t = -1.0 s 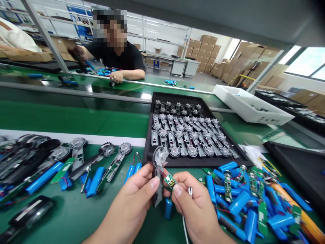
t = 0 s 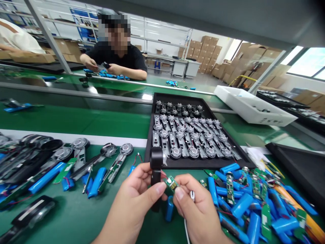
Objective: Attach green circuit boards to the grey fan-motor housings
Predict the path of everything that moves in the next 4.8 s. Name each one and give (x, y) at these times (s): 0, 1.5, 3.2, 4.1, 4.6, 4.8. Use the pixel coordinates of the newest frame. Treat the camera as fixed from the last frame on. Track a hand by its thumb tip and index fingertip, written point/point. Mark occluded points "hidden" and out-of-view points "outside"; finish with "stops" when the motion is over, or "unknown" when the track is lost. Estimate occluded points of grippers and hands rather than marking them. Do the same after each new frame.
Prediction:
black and grey fan-motor housing: (156, 172) (162, 176) (132, 173) (128, 170) (132, 170) (129, 170)
green circuit board with wired blue battery: (172, 184) (175, 185) (160, 178) (155, 177) (158, 180) (156, 178)
white USB charging cable: (192, 196) (192, 193) hidden (169, 189) (168, 192) (171, 193)
left hand: (167, 178)/(162, 168) (164, 192)/(157, 170) (153, 171)/(150, 174) (149, 166)/(143, 167) (152, 169)/(149, 168) (148, 164)/(143, 165)

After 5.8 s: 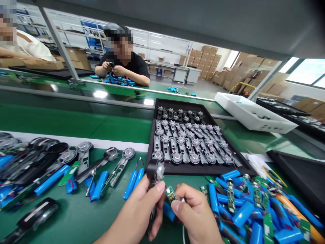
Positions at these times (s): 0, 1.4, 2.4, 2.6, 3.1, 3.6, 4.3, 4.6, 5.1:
black and grey fan-motor housing: (154, 182) (159, 179) (156, 182) (141, 172) (135, 170) (136, 169) (139, 174) (140, 176) (140, 177)
green circuit board with wired blue battery: (171, 195) (172, 196) (169, 193) (160, 186) (157, 182) (156, 182) (158, 182) stops
white USB charging cable: (183, 201) (183, 202) (179, 199) (178, 191) (170, 195) (167, 200) (166, 201) (166, 203) (165, 204)
left hand: (164, 178)/(162, 198) (163, 178)/(164, 188) (173, 190)/(165, 190) (158, 172)/(154, 183) (153, 168)/(148, 179) (152, 171)/(148, 179) (159, 177)/(154, 184) (159, 177)/(153, 189) (158, 178)/(152, 192)
right hand: (173, 200)/(176, 211) (171, 200)/(172, 212) (171, 197)/(170, 204) (174, 188)/(169, 191) (170, 195)/(159, 195) (166, 200)/(164, 182) (165, 199)/(163, 188) (165, 201)/(162, 191) (164, 201)/(163, 190)

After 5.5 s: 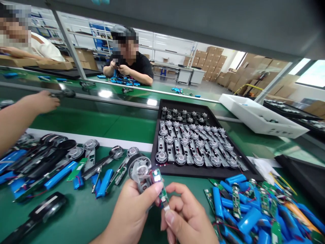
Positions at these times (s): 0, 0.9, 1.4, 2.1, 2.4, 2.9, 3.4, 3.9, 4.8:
black and grey fan-motor housing: (142, 178) (143, 178) (143, 178) (143, 177) (125, 163) (143, 173) (152, 178) (140, 172) (141, 174)
green circuit board with wired blue battery: (160, 188) (161, 187) (161, 187) (161, 186) (144, 169) (161, 185) (167, 188) (159, 181) (160, 181)
white USB charging cable: (167, 209) (167, 209) (167, 209) (168, 207) (165, 213) (176, 201) (173, 201) (170, 200) (169, 202)
left hand: (161, 181)/(153, 192) (163, 181)/(154, 193) (161, 179)/(154, 190) (162, 181)/(155, 192) (154, 167)/(144, 175) (165, 180)/(159, 184) (168, 186)/(162, 191) (162, 176)/(154, 187) (162, 176)/(156, 186)
right hand: (166, 209)/(163, 193) (167, 209)/(163, 193) (167, 209)/(163, 193) (168, 206)/(165, 191) (166, 209)/(162, 192) (168, 198)/(165, 196) (170, 202)/(166, 212) (170, 198)/(159, 199) (170, 199)/(159, 200)

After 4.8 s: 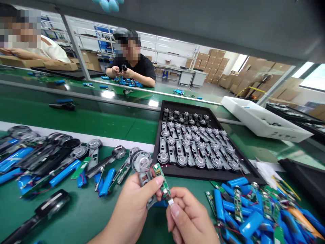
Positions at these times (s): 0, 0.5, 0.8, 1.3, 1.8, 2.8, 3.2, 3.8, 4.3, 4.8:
white USB charging cable: (171, 202) (171, 202) (171, 204) (171, 203) (169, 206) stops
right hand: (172, 199)/(161, 200) (171, 201)/(165, 199) (170, 203)/(162, 204) (171, 203)/(163, 203) (170, 205)/(161, 207) (170, 206)/(164, 210) stops

